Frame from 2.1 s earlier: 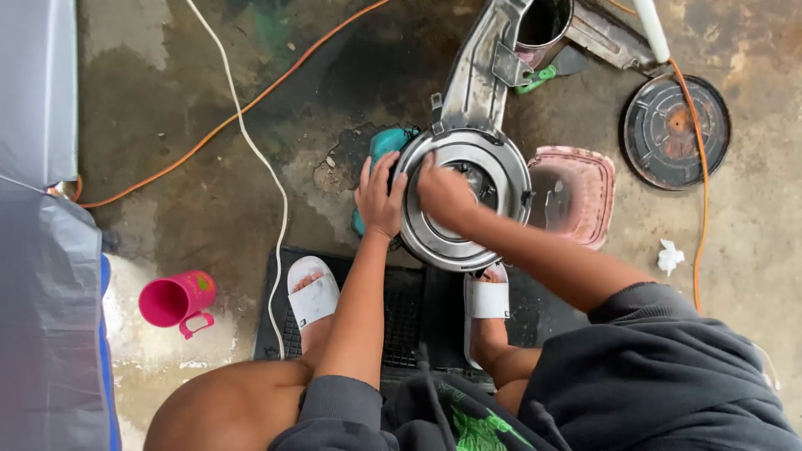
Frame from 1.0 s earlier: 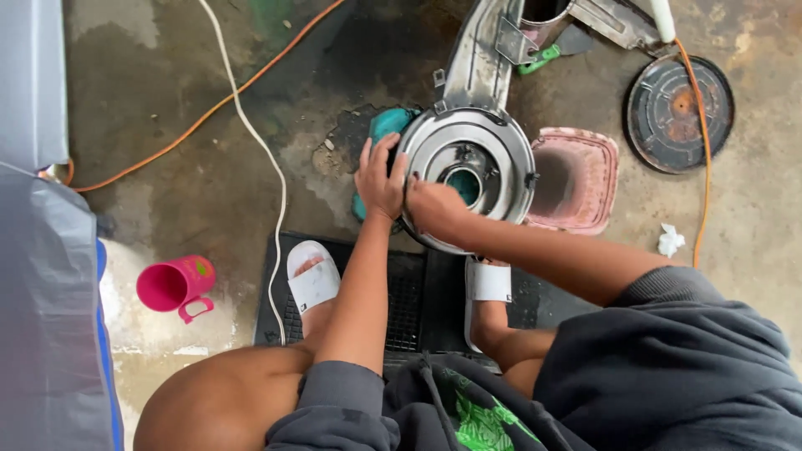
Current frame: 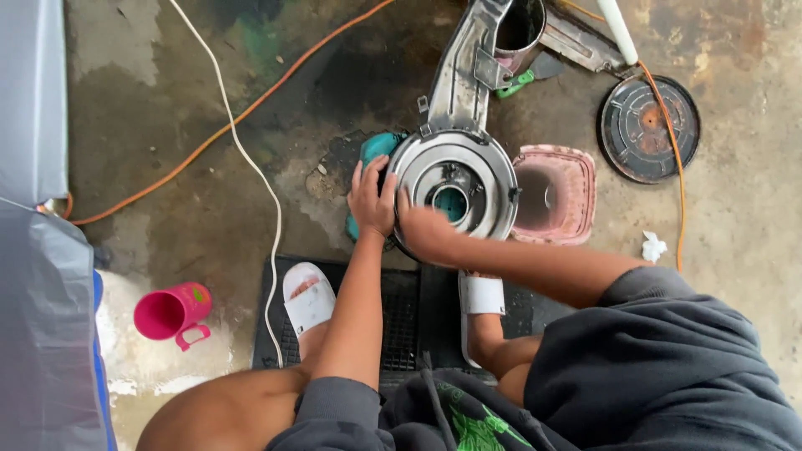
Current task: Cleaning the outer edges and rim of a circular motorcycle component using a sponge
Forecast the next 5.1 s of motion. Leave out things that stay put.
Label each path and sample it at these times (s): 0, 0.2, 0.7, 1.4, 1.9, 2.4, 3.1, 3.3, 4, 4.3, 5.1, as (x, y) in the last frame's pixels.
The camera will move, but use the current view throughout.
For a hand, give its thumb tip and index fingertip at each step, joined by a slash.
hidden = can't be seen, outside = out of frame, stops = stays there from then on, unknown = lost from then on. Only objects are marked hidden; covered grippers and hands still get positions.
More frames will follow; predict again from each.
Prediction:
small dark scouring sponge: (404, 186) (403, 192) (399, 204) (401, 201) (402, 199) (402, 197) (402, 192) (402, 191) (403, 190) (412, 180) (433, 154)
right hand: (415, 223)/(403, 188) (423, 198)/(415, 159) (409, 222)/(402, 184) (401, 215)/(403, 174) (420, 194)/(420, 153) (411, 207)/(406, 171) (417, 197)/(416, 158) (409, 205)/(411, 164) (416, 202)/(417, 159) (412, 204)/(411, 159) (425, 185)/(434, 148)

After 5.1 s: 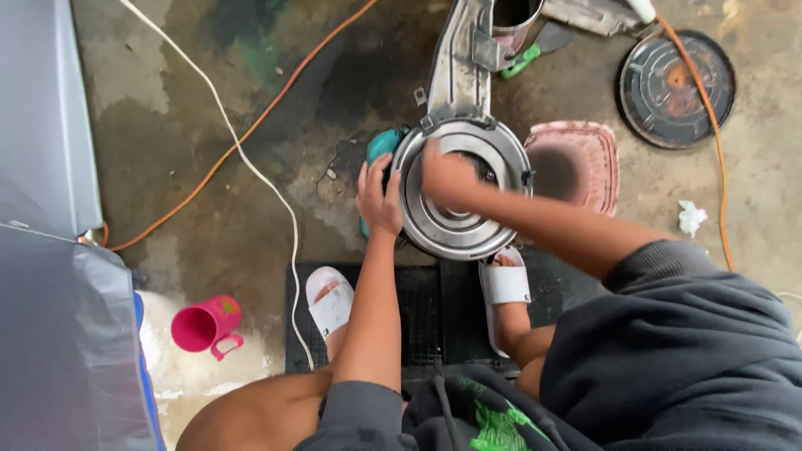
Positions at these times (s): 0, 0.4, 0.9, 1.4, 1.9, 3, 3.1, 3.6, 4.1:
small dark scouring sponge: (438, 146) (448, 132) (450, 132) (453, 132) (455, 132) (422, 185) (430, 167) (426, 181) (423, 209)
right hand: (434, 179)/(438, 139) (436, 172)/(450, 132) (424, 190)/(430, 147) (425, 193)/(431, 151) (438, 168)/(457, 130) (409, 200)/(434, 153) (419, 181)/(443, 137) (414, 207)/(434, 162) (410, 238)/(424, 184)

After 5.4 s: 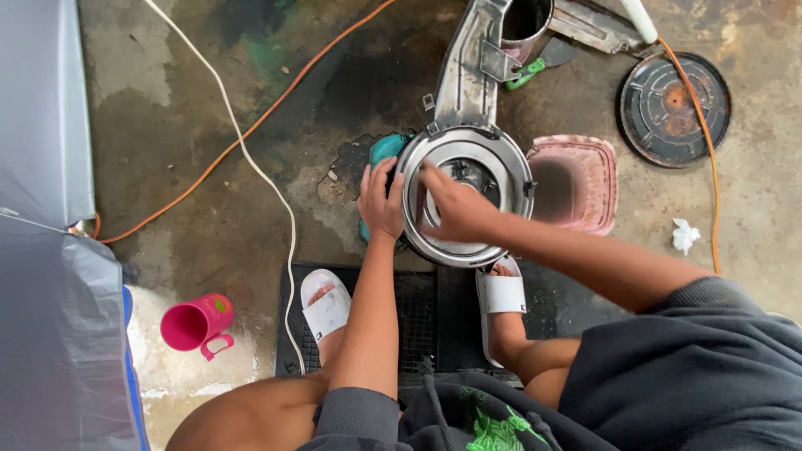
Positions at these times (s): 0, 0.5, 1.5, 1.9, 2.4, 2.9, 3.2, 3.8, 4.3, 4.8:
small dark scouring sponge: (421, 204) (419, 182) (418, 197) (439, 167) (422, 186) (430, 178) (428, 180) (423, 196) (434, 185) (432, 192)
right hand: (423, 238)/(418, 182) (417, 230)/(408, 188) (427, 206)/(418, 172) (425, 186)/(438, 152) (419, 204)/(423, 174) (414, 218)/(415, 186) (410, 213)/(410, 187) (406, 239)/(407, 210) (426, 204)/(431, 176) (437, 211)/(426, 192)

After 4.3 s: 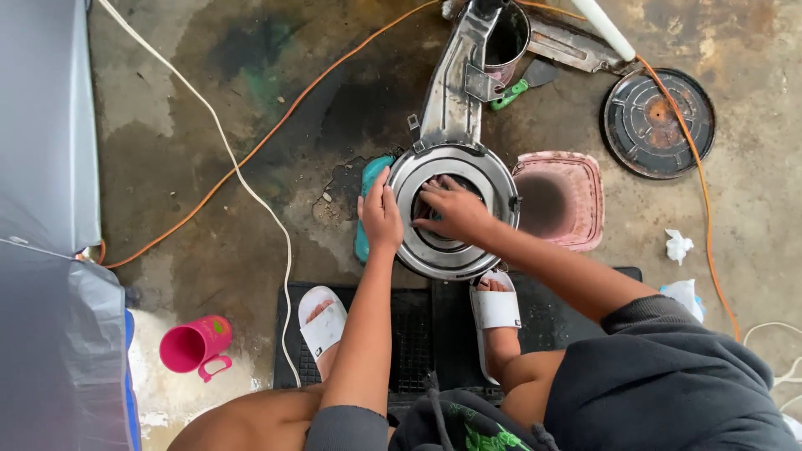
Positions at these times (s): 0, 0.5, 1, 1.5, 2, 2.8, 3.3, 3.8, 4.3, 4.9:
small dark scouring sponge: (424, 204) (422, 211) (407, 194) (422, 180) (426, 176) (407, 193) (415, 190) (421, 178) (412, 193) (418, 189)
right hand: (416, 222)/(421, 196) (428, 230)/(416, 212) (410, 202)/(403, 192) (416, 218)/(407, 202) (424, 183)/(426, 173) (407, 206)/(412, 203) (413, 198)/(411, 197) (419, 182)/(421, 179) (405, 202)/(410, 197) (413, 197)/(419, 187)

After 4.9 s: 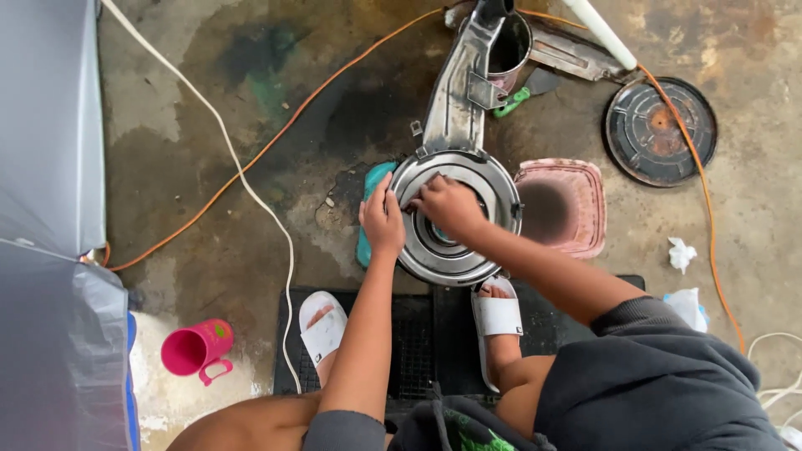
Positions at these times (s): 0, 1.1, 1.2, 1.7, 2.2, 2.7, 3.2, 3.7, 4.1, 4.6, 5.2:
small dark scouring sponge: (420, 194) (427, 190) (427, 188) (415, 200) (429, 183) (426, 179) (421, 189) (413, 198) (425, 178) (413, 200) (413, 195)
right hand: (415, 202)/(422, 191) (419, 191)/(429, 192) (426, 194)/(431, 195) (412, 200)/(424, 194) (431, 186)/(437, 187) (430, 173)/(443, 169) (419, 194)/(426, 187) (408, 200)/(420, 188) (425, 185)/(432, 180) (412, 200)/(426, 191) (412, 200)/(421, 189)

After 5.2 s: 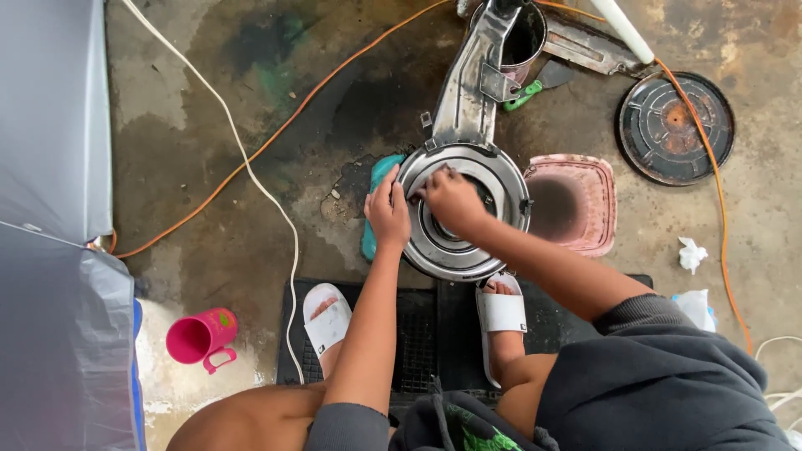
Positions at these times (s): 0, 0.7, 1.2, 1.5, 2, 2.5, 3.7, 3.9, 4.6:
small dark scouring sponge: (421, 188) (432, 162) (419, 187) (419, 191) (434, 178) (443, 157) (435, 171) (424, 183) (429, 173)
right hand: (420, 192)/(429, 182) (434, 167)/(448, 165) (417, 189)/(430, 180) (424, 189)/(434, 185) (435, 184)/(441, 182) (447, 163)/(460, 158) (444, 168)/(454, 172) (427, 181)/(437, 179) (433, 175)/(440, 180)

